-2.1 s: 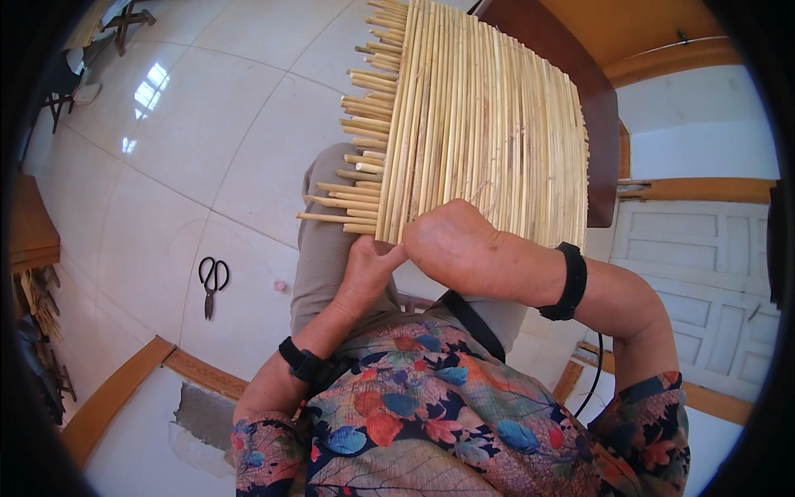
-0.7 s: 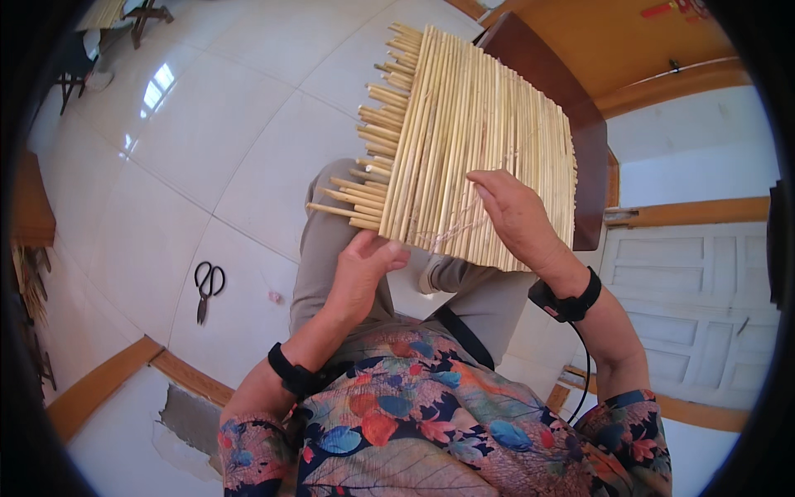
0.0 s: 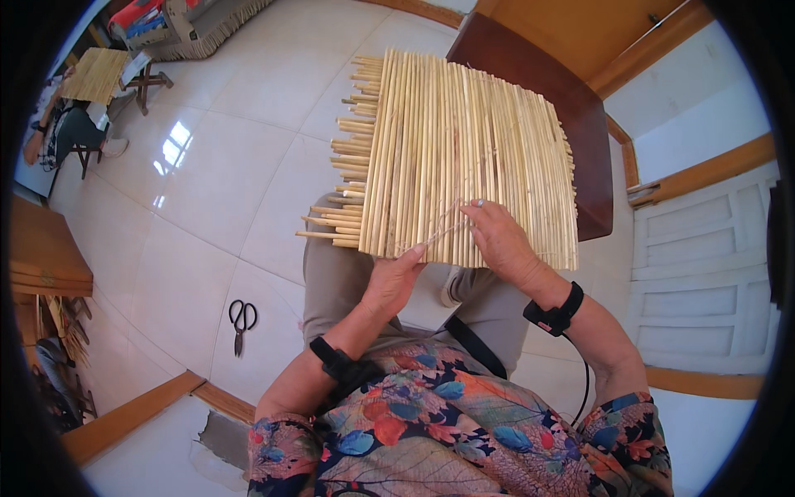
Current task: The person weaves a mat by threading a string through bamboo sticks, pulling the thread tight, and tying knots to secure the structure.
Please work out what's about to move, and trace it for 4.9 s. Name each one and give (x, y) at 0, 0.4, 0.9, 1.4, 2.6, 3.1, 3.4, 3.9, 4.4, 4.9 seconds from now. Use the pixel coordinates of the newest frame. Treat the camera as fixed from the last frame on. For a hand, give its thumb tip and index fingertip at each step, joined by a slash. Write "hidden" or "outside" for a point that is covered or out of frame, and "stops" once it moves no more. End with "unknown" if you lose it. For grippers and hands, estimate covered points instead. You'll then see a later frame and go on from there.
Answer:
bamboo stick mat: (460, 155) (496, 87) (570, 142) (525, 197) (569, 175) (571, 174) (575, 167) (575, 167) (569, 165) (564, 161)
thin pale string: (445, 226) (466, 195) (533, 244) (485, 333) hidden hidden hidden hidden hidden hidden
left hand: (420, 248)/(412, 223) (457, 201)/(456, 171) (534, 211)/(580, 179) (466, 289)/(502, 254) (531, 264)/(565, 236) (544, 263)/(572, 233) (551, 255)/(574, 225) (566, 261)/(568, 228) (562, 269)/(570, 230) (568, 267)/(569, 233)
right hand: (478, 231)/(466, 208) (533, 158)/(533, 128) (584, 196)/(571, 165) (545, 333)/(535, 313) (540, 281)/(542, 263) (538, 270)/(547, 253) (535, 263)/(544, 251) (544, 263)/(549, 253) (541, 269)/(551, 251) (545, 267)/(539, 265)

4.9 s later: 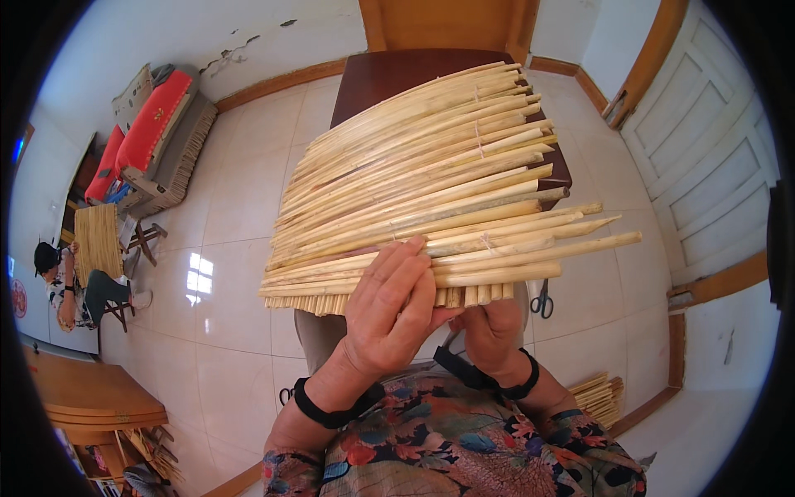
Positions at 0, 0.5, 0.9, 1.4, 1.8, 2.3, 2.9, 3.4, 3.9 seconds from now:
bamboo stick mat: (416, 189) (415, 189) (414, 184) (418, 185) (399, 189) (399, 186) (403, 185) (393, 200) (377, 213)
thin pale string: hidden hidden hidden (453, 325) (451, 322) (453, 319) (462, 308) (454, 309) (463, 304)
left hand: (457, 303)/(430, 275) (458, 308)/(434, 270) (456, 300)/(429, 273) (462, 296)/(445, 266) (452, 286)/(441, 266) (456, 283)/(445, 257) (458, 287)/(461, 260) (402, 295)/(425, 299) (400, 299)/(405, 297)
right hand: (460, 297)/(451, 299) (463, 296)/(453, 290) (461, 294)/(448, 287) (466, 291)/(452, 286) (454, 287)/(443, 285) (479, 282)/(458, 266) (502, 242)/(476, 248) (483, 275)/(455, 293) (473, 335)/(475, 326)

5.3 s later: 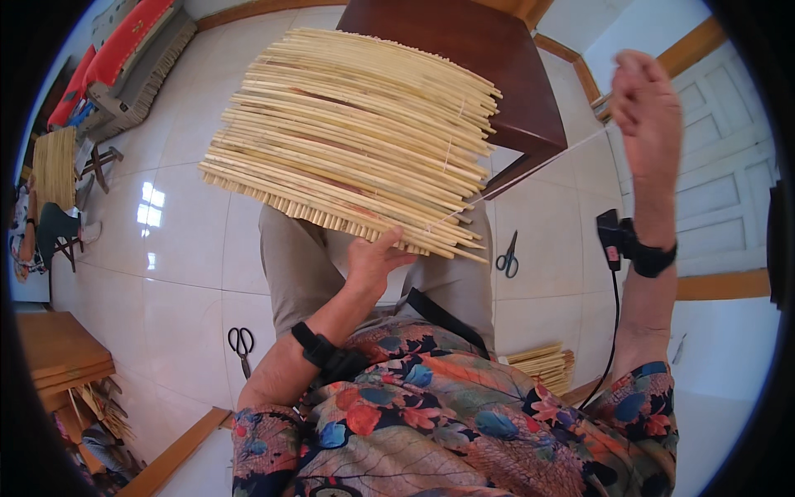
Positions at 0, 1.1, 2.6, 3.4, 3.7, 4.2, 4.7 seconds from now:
bamboo stick mat: (360, 134) (356, 127) (429, 144) (430, 139) (425, 135) (419, 136) (411, 136)
thin pale string: (528, 174) (397, 251) (442, 198) (447, 163) (408, 181) (373, 216) (364, 210)
left hand: (396, 229)/(397, 224) (403, 242)/(402, 227) (375, 246)/(378, 237) (368, 234)/(369, 215) (369, 244)/(374, 234) (363, 238)/(366, 223) (366, 240)/(364, 219)
right hand: (615, 66)/(604, 65) (420, 229)/(420, 246) (496, 146)/(480, 137) (498, 85)/(493, 90) (425, 144)/(426, 151) (382, 214)/(381, 212) (375, 210)/(371, 206)

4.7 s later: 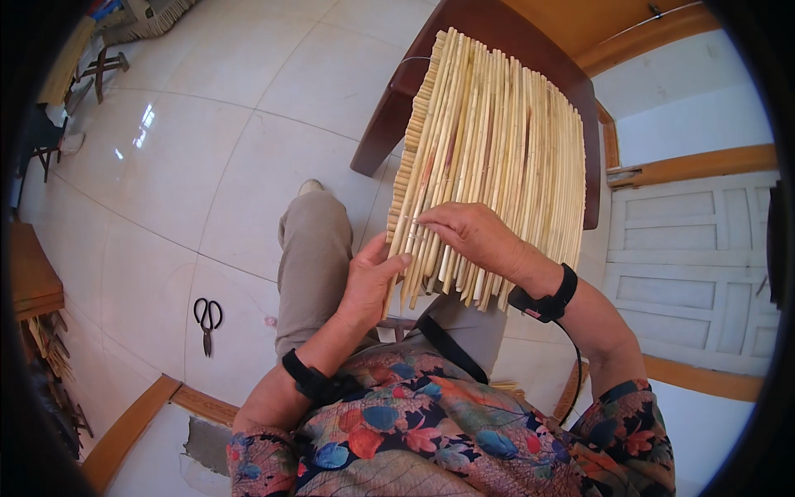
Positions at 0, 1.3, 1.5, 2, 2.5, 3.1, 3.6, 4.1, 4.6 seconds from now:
bamboo stick mat: (491, 164) (483, 165) (483, 165) (482, 165) (486, 168) (493, 169) (521, 143) (696, 175) (625, 204)
thin pale string: (416, 224) (414, 217) (411, 217) (413, 217) (406, 216) (445, 208) (472, 192) (605, 276) hidden
right hand: (431, 228)/(424, 221) (432, 215)/(422, 221) (432, 214)/(423, 222) (426, 214)/(422, 219) (429, 215)/(435, 216) (471, 170)/(460, 155) (507, 217)/(510, 184) (679, 255)/(691, 211) (614, 263)/(607, 237)

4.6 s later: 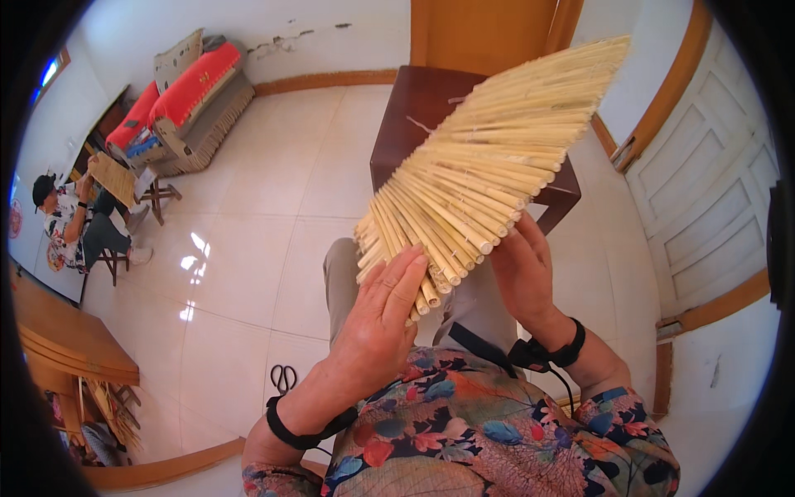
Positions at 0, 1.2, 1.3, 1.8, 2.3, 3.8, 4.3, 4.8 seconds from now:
bamboo stick mat: (472, 174) (495, 197) (496, 197) (502, 197) (494, 192) hidden (480, 191) (481, 198)
left hand: (406, 318)/(423, 261) (414, 324)/(432, 274) (412, 314)/(437, 273) (417, 315)/(446, 270) (412, 318)/(441, 266) unknown
right hand: (511, 226)/(494, 208) (472, 305)/(474, 291) (473, 305)/(473, 290) (474, 312)/(470, 291) (471, 300)/(474, 284) (460, 302)/(462, 291) (455, 304)/(459, 293) (473, 306)/(471, 296)

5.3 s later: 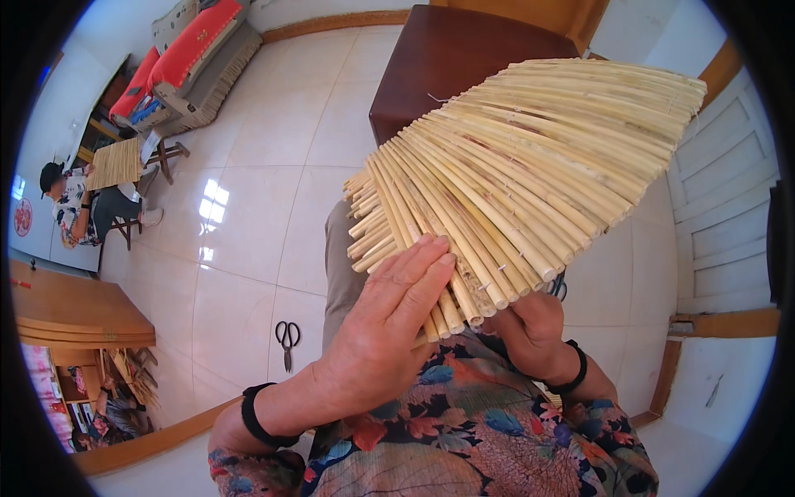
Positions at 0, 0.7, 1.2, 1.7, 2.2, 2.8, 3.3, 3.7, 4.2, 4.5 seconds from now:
bamboo stick mat: (509, 189) (503, 180) (496, 173) (494, 171) (491, 170) (500, 168) (503, 160) (500, 159) (503, 154) (504, 161)
thin pale string: hidden hidden hidden hidden hidden hidden (453, 325) (457, 325) (473, 308) (477, 301)
left hand: (418, 332)/(450, 261) (407, 325)/(433, 258) (400, 320)/(427, 257) (404, 322)/(422, 258) (394, 320)/(414, 254) (407, 310)/(431, 258) (401, 308)/(426, 255) (399, 306)/(426, 253) (413, 298)/(438, 252) (411, 299)/(438, 254)
right hand: (486, 313)/(483, 309) (474, 308)/(470, 300) (472, 304)/(462, 289) (470, 304)/(458, 288) (459, 302)/(449, 290) (475, 289)/(463, 281) (468, 285)/(462, 279) (464, 283)/(456, 270) (496, 272)/(475, 243) (506, 270)/(478, 258)

